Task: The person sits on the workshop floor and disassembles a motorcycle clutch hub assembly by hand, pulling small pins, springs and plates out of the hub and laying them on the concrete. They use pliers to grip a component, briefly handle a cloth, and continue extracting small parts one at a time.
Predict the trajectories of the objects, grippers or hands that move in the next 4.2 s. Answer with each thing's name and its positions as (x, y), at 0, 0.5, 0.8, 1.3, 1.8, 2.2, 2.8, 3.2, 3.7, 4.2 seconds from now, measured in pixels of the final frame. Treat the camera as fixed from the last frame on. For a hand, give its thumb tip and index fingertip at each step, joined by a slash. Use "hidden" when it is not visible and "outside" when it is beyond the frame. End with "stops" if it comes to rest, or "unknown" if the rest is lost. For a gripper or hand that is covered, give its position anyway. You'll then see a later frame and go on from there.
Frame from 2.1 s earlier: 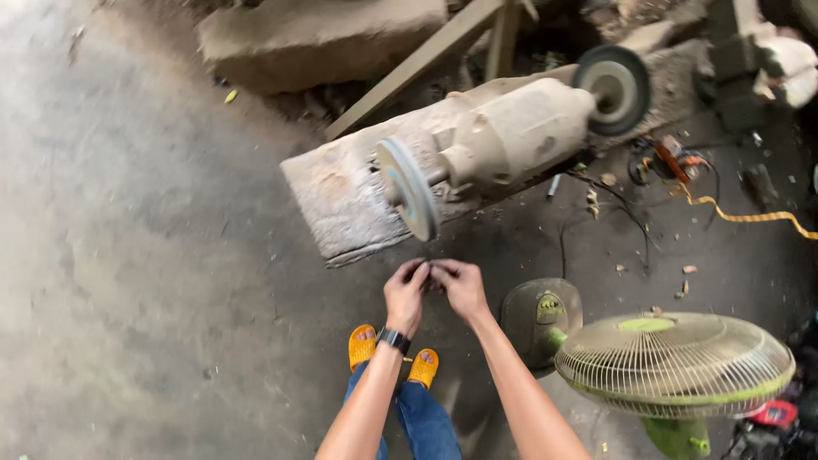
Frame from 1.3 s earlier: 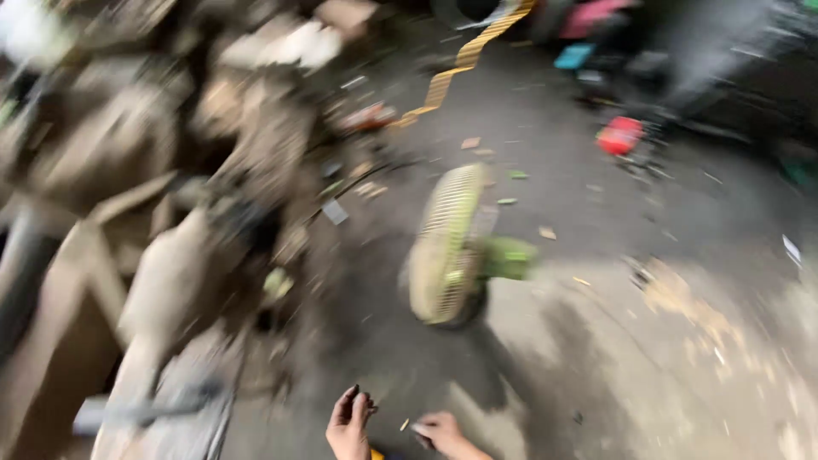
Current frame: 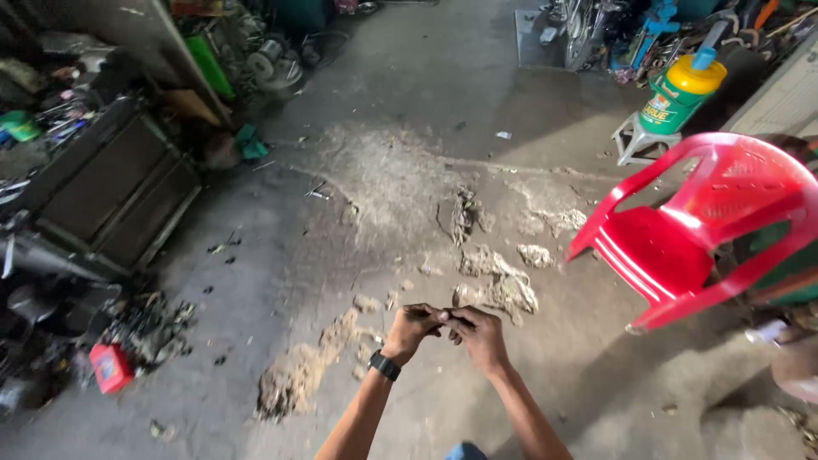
small dark clutch pieces: (442, 317) (455, 116) (425, 63) outside outside outside outside outside outside outside
left hand: (441, 314)/(442, 319) (452, 112)/(452, 111) (422, 62)/(424, 62) (428, 8)/(435, 6) outside outside outside outside outside outside
right hand: (447, 322)/(444, 316) (461, 124)/(459, 121) (429, 67)/(428, 63) outside outside outside outside outside outside outside

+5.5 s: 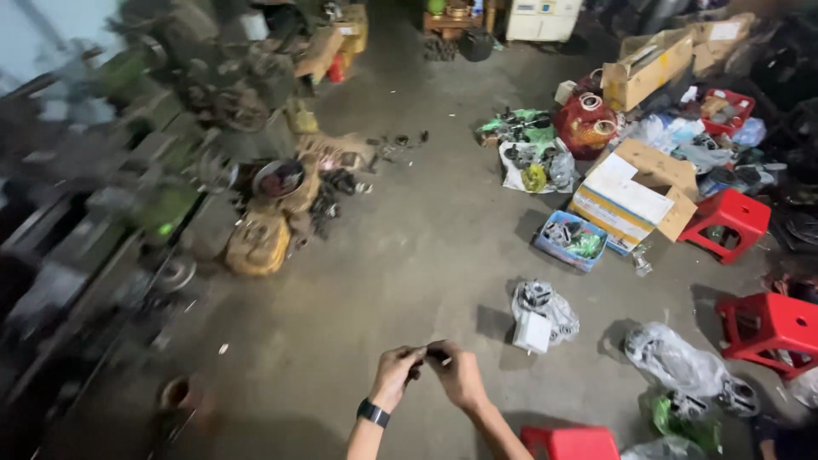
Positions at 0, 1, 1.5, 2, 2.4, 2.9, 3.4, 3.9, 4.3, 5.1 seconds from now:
small dark clutch pieces: (423, 354) (464, 88) (474, 34) (431, 10) outside (381, 37) (401, 68) (421, 122) (419, 132) hidden
left hand: (419, 347)/(421, 355) (460, 90)/(461, 94) (472, 35)/(473, 39) (429, 5)/(430, 10) outside (379, 36)/(381, 36) (402, 69)/(403, 70) (419, 120)/(419, 123) (417, 130)/(418, 132) (408, 137)/(412, 139)
right hand: (430, 359)/(430, 349) (468, 83)/(467, 81) (476, 29)/(476, 28) (434, 9)/(434, 11) outside (378, 37)/(378, 38) (400, 69)/(398, 70) (394, 126)/(395, 128) (406, 124)/(405, 127) (403, 133)/(403, 135)

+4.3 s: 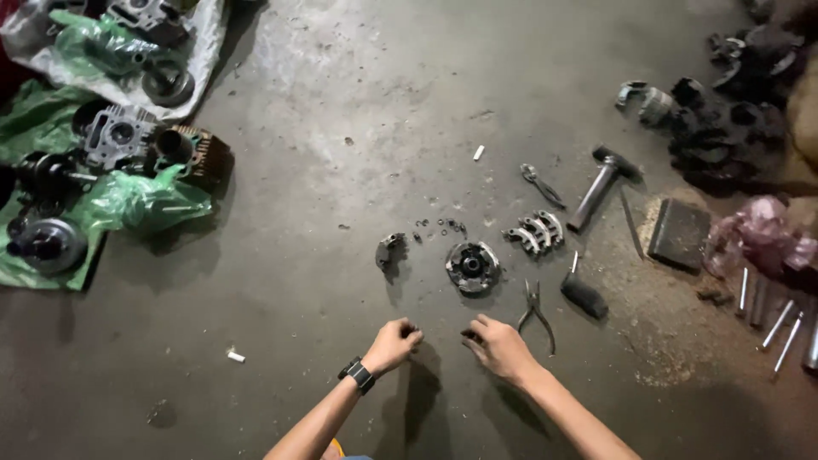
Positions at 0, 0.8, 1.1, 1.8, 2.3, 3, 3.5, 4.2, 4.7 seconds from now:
round black clutch hub assembly: (472, 267) (478, 266) (476, 283) (446, 313) stops
left hand: (415, 334)/(410, 334) (467, 282)/(463, 249) (472, 316)/(466, 259) (446, 341)/(430, 292) (438, 330)/(428, 295) (435, 327)/(429, 296) (446, 336)/(429, 297) (449, 341)/(430, 297) (453, 340)/(429, 297)
right hand: (466, 342)/(471, 332) (476, 327)/(478, 317) (502, 321)/(504, 311) (455, 306)/(475, 295) (477, 308)/(500, 307) (469, 306)/(472, 297) (464, 315)/(466, 307) (497, 304)/(505, 290) (479, 307)/(475, 285)

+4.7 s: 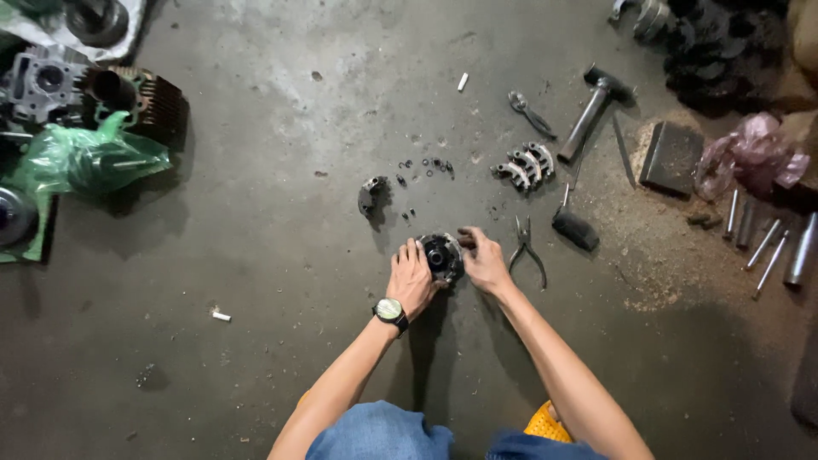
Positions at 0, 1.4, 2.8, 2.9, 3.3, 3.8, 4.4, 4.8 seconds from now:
right hand: (468, 249)/(464, 227) (454, 234)/(473, 232) (445, 250)/(452, 244) (445, 251)/(447, 244) (443, 252)/(445, 244) (447, 255)/(445, 246) (451, 258)/(447, 252) (480, 243)/(477, 228)

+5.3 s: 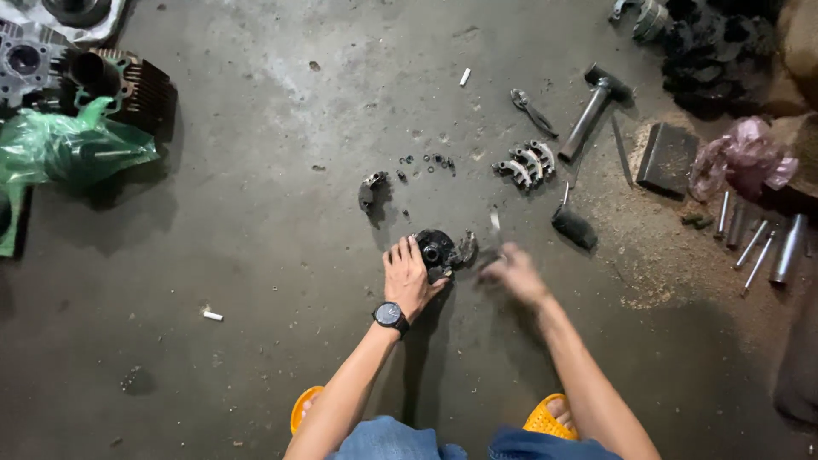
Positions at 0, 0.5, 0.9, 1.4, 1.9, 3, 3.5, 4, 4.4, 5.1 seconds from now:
long-nose pliers: (495, 245) (461, 242) (459, 254) (459, 236) (459, 256) (533, 240) stops
left hand: (444, 282)/(410, 237) (446, 281)/(411, 236) (443, 284)/(413, 239) (444, 285)/(412, 239) (443, 283)/(411, 238) (443, 286)/(413, 237) (428, 296)/(413, 234) (433, 291)/(413, 237) stops
right hand: (486, 267)/(481, 266) (464, 258)/(471, 256) (471, 275)/(475, 270) (459, 260)/(469, 254) (471, 278)/(478, 273) (458, 241)/(453, 231) (463, 230)/(461, 220) (453, 240)/(473, 230) (408, 214)/(407, 205) (445, 257)/(441, 245)

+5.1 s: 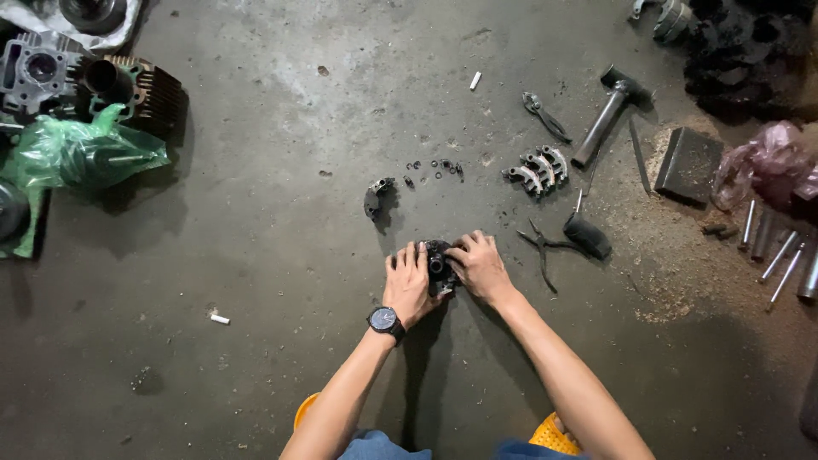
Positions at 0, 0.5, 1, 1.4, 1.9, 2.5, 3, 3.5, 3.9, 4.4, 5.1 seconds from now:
right hand: (450, 264)/(447, 252) (457, 259)/(458, 248) (453, 263)/(452, 251) (453, 261)/(455, 250) (452, 261)/(451, 254) (474, 259)/(470, 231) (450, 251)/(460, 234) (462, 257)/(463, 241) (451, 260)/(454, 249) (493, 251)/(495, 235) (463, 251)/(481, 246)

